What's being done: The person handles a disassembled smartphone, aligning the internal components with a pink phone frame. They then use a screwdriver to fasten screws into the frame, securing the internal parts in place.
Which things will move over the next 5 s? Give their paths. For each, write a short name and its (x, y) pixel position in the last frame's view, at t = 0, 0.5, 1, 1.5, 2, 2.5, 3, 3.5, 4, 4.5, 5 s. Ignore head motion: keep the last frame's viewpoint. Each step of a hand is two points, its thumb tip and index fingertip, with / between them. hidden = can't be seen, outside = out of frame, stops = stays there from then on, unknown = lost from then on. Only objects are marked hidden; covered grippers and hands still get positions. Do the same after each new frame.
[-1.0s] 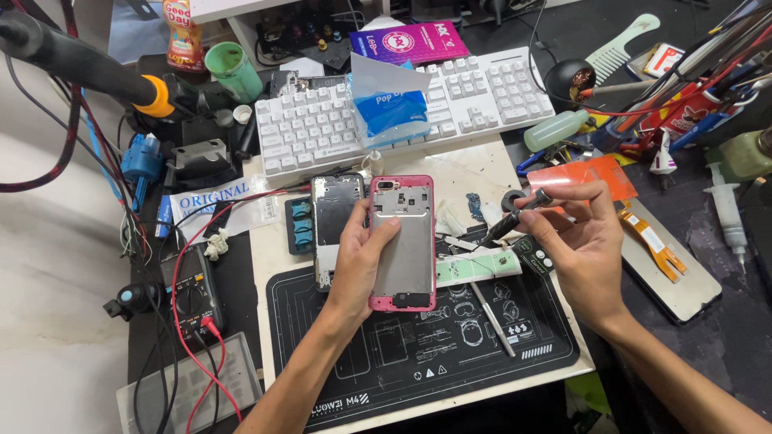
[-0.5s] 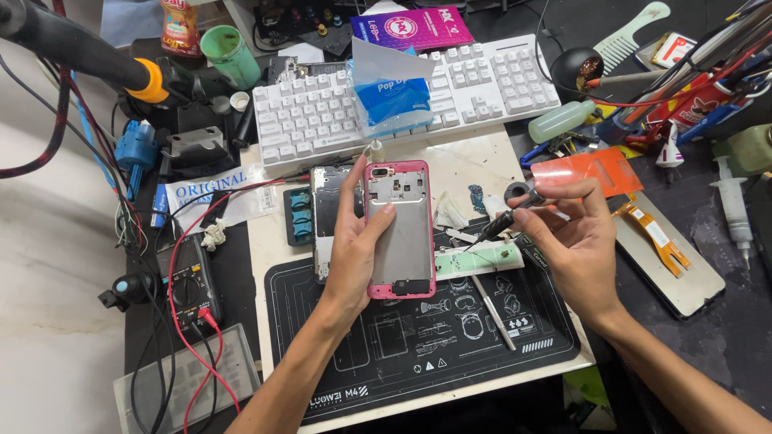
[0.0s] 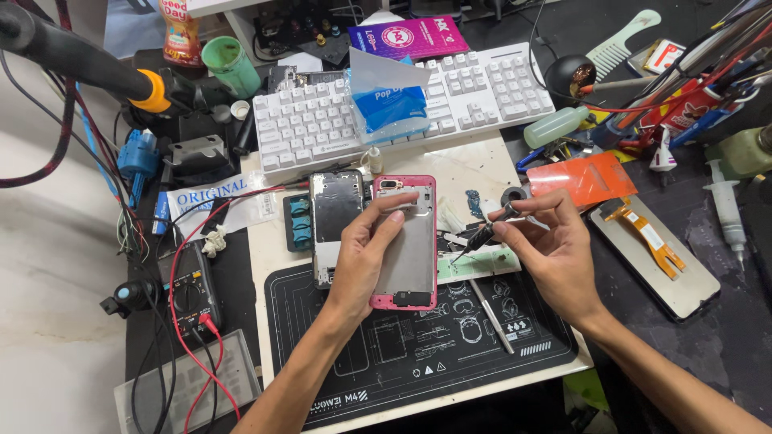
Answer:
pink phone frame: (405, 244) (418, 257) (435, 272) (434, 272) (435, 273) (436, 273) (438, 273) (441, 278) (447, 285) (438, 295) (437, 296)
black precision screwdriver: (485, 234) (524, 210) (511, 224) (506, 228) (507, 228) (500, 234) (500, 241) (507, 241) (497, 248) (477, 260) (472, 257)
left hand: (400, 218)/(416, 200) (436, 245)/(439, 246) (453, 266)/(458, 261) (451, 266)/(454, 262) (451, 267)/(453, 264) (456, 273)/(451, 267) (457, 273)/(453, 269) (455, 269)/(444, 209) (460, 280)/(443, 207) (447, 262)/(444, 246) (448, 263)/(443, 246)
right hand: (503, 232)/(517, 209) (561, 203)/(592, 183) (538, 221)/(567, 199) (530, 228)/(560, 205) (534, 227)/(565, 203) (525, 234)/(554, 208) (523, 243)/(553, 218) (527, 252)/(549, 232) (514, 261)/(531, 240) (469, 280)/(504, 255) (469, 279)/(499, 251)

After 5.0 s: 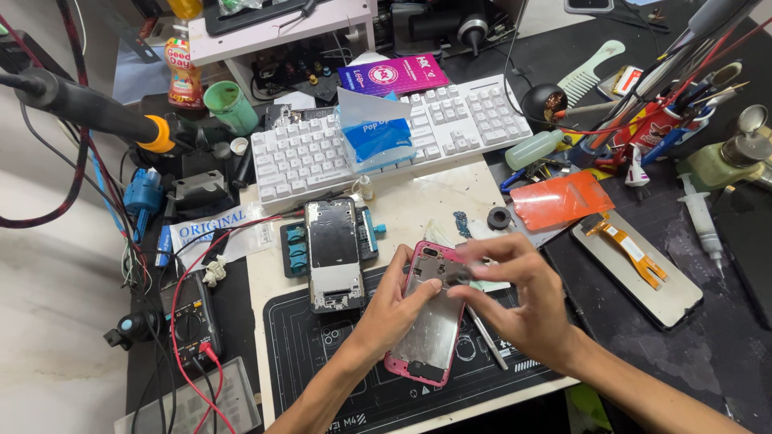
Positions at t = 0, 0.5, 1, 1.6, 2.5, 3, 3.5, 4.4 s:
pink phone frame: (429, 315) (429, 311) (424, 301) (384, 263) (413, 293) (415, 294) (416, 298) (421, 342)
black precision screwdriver: (458, 275) (458, 276) (468, 252) (464, 252) (483, 237) (477, 242) (472, 253) (442, 262)
left hand: (439, 281)/(433, 265) (438, 278)/(433, 262) (427, 273)/(422, 260) (379, 231)/(374, 207) (435, 278)/(443, 262) (437, 279)/(435, 278) (439, 282)/(437, 281) (429, 310)/(428, 275)
right hand: (457, 296)/(482, 268) (459, 289)/(487, 267) (484, 260)/(506, 239) (479, 245)/(489, 225) (508, 226)/(527, 203) (501, 236)/(523, 215) (494, 247)/(521, 221) (461, 267)/(478, 247)

